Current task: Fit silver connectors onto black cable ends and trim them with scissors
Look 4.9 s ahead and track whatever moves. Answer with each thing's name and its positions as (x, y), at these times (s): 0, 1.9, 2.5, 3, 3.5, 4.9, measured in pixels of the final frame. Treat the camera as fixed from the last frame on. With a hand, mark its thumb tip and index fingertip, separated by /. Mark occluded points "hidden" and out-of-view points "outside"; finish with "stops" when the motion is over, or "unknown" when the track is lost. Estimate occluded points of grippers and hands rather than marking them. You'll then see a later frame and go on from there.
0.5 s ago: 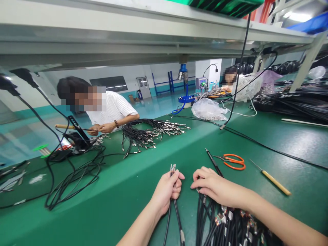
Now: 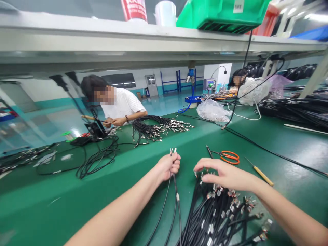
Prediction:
small bunch of black cables: (173, 195) (159, 208) (144, 185) stops
black cable with silver connector: hidden hidden hidden (227, 241) (238, 238) (233, 226)
left hand: (179, 154)/(178, 158) outside outside outside (228, 245)/outside (244, 243)/(239, 232)
right hand: (204, 178)/(196, 172) (155, 196)/(155, 204) (148, 185)/(147, 189) outside outside/(249, 244) (243, 221)/(250, 245)

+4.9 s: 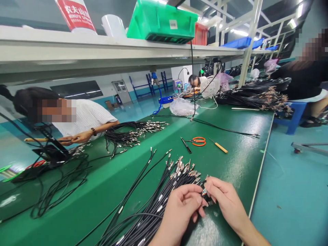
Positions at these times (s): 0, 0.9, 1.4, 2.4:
left hand: (206, 198)/(205, 194) (206, 198)/(206, 202) (206, 198)/(205, 202) (197, 195)/(202, 198)
right hand: (206, 184)/(213, 199) (207, 188)/(216, 202) (207, 187)/(215, 202) (206, 191)/(204, 200)

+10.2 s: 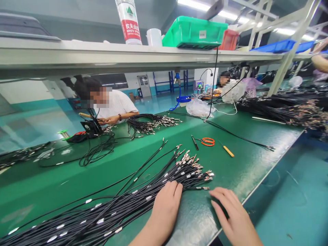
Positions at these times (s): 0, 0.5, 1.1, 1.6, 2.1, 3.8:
black cable with silver connector: (196, 189) (195, 199) (202, 197) (204, 197) (198, 195) (193, 230)
left hand: (175, 195)/(182, 189) (172, 185)/(178, 181) (200, 199)/(204, 200) (200, 196)/(207, 204) (197, 192)/(197, 207) (198, 214)/(201, 214)
right hand: (214, 205)/(208, 197) (208, 206)/(207, 211) (210, 196)/(208, 199) (207, 191)/(208, 201) (202, 187)/(207, 202) (215, 213)/(212, 216)

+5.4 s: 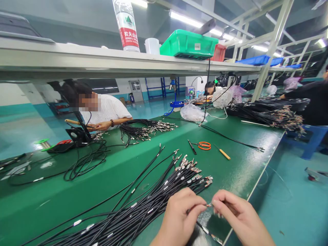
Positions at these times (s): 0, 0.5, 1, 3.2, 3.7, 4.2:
orange-handled scissors: (202, 146) (202, 146) (202, 146) (200, 146) (224, 183) (226, 218)
black cable with silver connector: (205, 205) (203, 203) (201, 204) hidden (207, 212) (207, 219)
right hand: (213, 200)/(216, 213) (210, 198)/(216, 215) (209, 198)/(216, 217) (201, 146)/(201, 145) (228, 181)/(221, 175) (233, 217)/(232, 214)

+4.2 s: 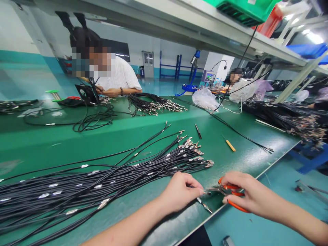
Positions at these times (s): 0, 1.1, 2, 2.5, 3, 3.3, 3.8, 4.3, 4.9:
left hand: (204, 193)/(206, 194) (203, 193)/(207, 196) (204, 194)/(206, 195) (204, 194)/(206, 195) (204, 195)/(207, 196) (204, 193)/(206, 194) (207, 198)/(208, 193) stops
right hand: (226, 196)/(226, 194) (223, 201)/(223, 200) (222, 201)/(227, 203) (223, 202)/(225, 202) (223, 202)/(224, 202) (224, 199)/(227, 200) (223, 199)/(222, 197) (222, 200)/(221, 199) (219, 200)/(221, 198)

